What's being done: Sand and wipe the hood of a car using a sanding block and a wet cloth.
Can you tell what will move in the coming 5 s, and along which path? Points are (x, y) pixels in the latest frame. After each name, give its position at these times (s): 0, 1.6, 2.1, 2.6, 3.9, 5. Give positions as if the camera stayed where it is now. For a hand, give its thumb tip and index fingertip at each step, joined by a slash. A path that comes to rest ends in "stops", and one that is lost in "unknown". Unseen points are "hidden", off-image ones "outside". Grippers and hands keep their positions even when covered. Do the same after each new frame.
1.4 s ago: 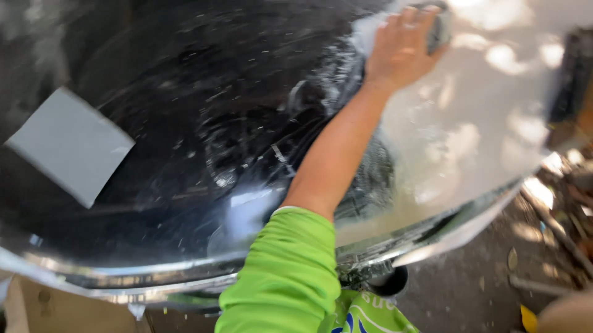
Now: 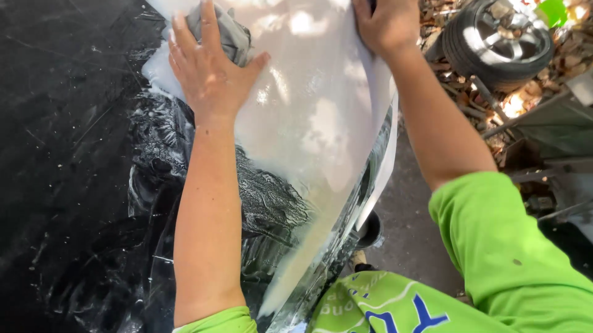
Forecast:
grey wet cloth: (225, 37) (197, 68) (197, 71) (192, 77) (184, 92) (191, 76)
dark sanding block: (369, 7) (330, 16) outside (281, 9) (297, 26) hidden
left hand: (264, 56)/outside (216, 79)/(189, 45) (222, 81)/(187, 46) (218, 87)/(182, 56) (210, 97)/(172, 73) (219, 87)/(184, 55)
right hand: (353, 40)/(373, 15) (324, 42)/(318, 3) (310, 15)/outside (292, 49)/(294, 14) (272, 10)/(297, 15) unknown

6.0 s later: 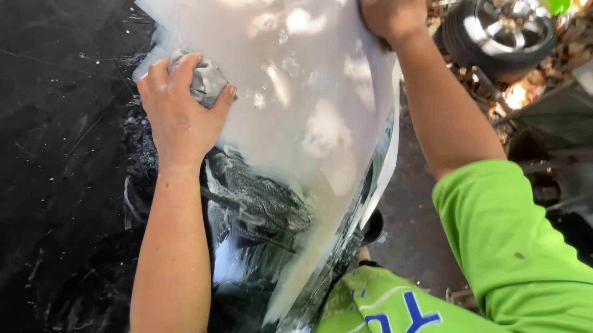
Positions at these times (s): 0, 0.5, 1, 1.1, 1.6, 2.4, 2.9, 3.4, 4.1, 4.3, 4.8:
dark sanding block: hidden hidden hidden (372, 24) (369, 28) (385, 48) (385, 50) (386, 58) (392, 55) (371, 117) (378, 103)
left hand: (230, 94)/(199, 63) (235, 89)/(205, 58) (236, 95)/(211, 62) (234, 93)/(209, 63) (229, 97)/(208, 65) (231, 94)/(211, 65) (232, 99)/(212, 72) (222, 100)/(206, 74) (214, 99)/(203, 72) (214, 100)/(200, 74) (219, 97)/(207, 71)

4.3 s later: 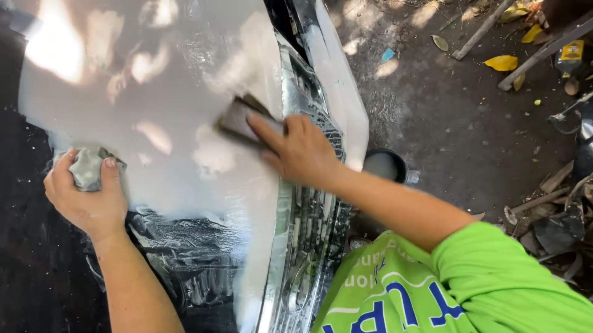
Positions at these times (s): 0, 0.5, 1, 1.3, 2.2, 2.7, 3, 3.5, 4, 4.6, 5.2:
grey wet cloth: (89, 168) (88, 167) (86, 168) (90, 171) (76, 168) (78, 177) (75, 176) (71, 183) (74, 187) (61, 187) (66, 196)
dark sanding block: (248, 124) (250, 104) (234, 96) (228, 69) (225, 28) (215, 17) (207, 23) (208, 4) (198, 3) (210, 1) (150, 50)
left hand: (112, 174)/(81, 163) (111, 171)/(81, 160) (108, 172)/(77, 161) (110, 173)/(75, 160) (107, 173)/(66, 165) (103, 175)/(62, 170) (103, 177)/(59, 171) (100, 181)/(56, 176) (101, 184)/(58, 179) (93, 186)/(48, 183) (87, 189)/(44, 189)
right hand: (263, 142)/(249, 102) (263, 130)/(254, 84) (250, 117)/(242, 71) (242, 97)/(237, 54) (222, 44)/(221, 16) (222, 41)/(227, 8) (226, 60)/(223, 16) (215, 37)/outside (198, 25)/outside outside (174, 67)/(143, 22)

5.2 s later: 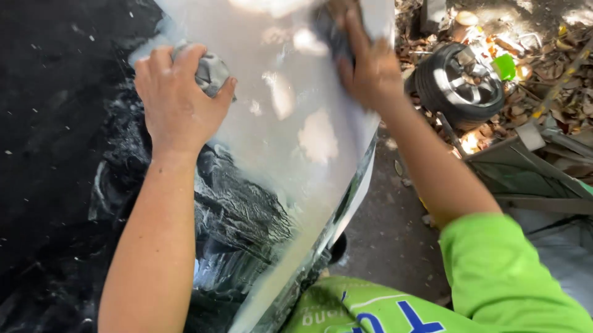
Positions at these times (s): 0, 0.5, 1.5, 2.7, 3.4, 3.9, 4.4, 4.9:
grey wet cloth: (209, 73) (195, 77) (191, 80) (192, 80) (202, 80) (205, 78) stops
dark sanding block: (339, 33) (341, 46) (355, 42) (325, 90) (359, 70) (379, 59) (378, 29) (380, 34)
left hand: (228, 82)/(203, 54) (214, 83)/(187, 55) (209, 86)/(177, 60) (212, 87)/(178, 56) (219, 86)/(189, 56) (223, 91)/(197, 67) (233, 89)/(206, 59) (229, 94)/(205, 61)
right hand: (342, 55)/(356, 15) (346, 66)/(361, 24) (347, 18)/(352, 5) (332, 112)/(342, 71) unknown

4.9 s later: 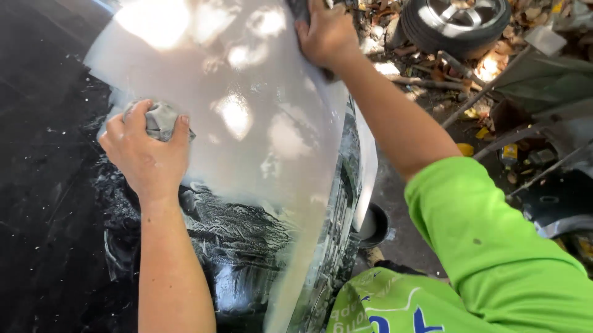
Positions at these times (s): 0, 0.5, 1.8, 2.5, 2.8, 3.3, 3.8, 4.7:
grey wet cloth: (160, 120) (159, 122) hidden (218, 266) (265, 283) (333, 263) (322, 239) (341, 254)
dark sanding block: (308, 19) (328, 55) (469, 225) (377, 264) (391, 263) (370, 237) (371, 242) (365, 241)
left hand: (184, 127)/(151, 106) (183, 128)/(151, 108) (266, 72)/(262, 61) (234, 277)/(228, 263) (283, 278)/(258, 276) (329, 255)/(320, 259) (334, 242)/(313, 240) (340, 247)/(335, 252)
right hand: (300, 28)/outside (304, 35)/(314, 17) (466, 231)/(477, 213) (377, 271)/(372, 240) (394, 274)/(388, 244) (370, 238)/(369, 230) (370, 239)/(369, 232) (371, 246)/(368, 235)

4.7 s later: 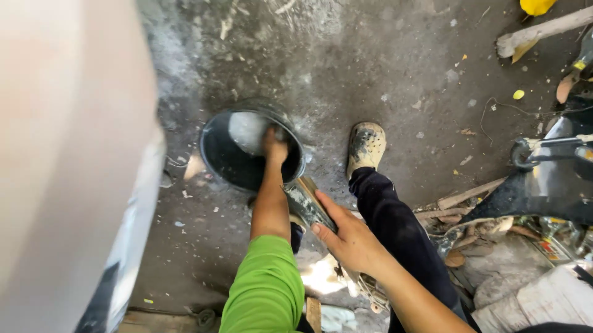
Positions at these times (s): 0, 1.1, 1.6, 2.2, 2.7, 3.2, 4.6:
grey wet cloth: (277, 135) hidden hidden hidden outside outside hidden
dark sanding block: (310, 211) (505, 311) outside hidden hidden hidden hidden
right hand: (316, 230)/(321, 194) (494, 326)/(497, 275) outside unknown

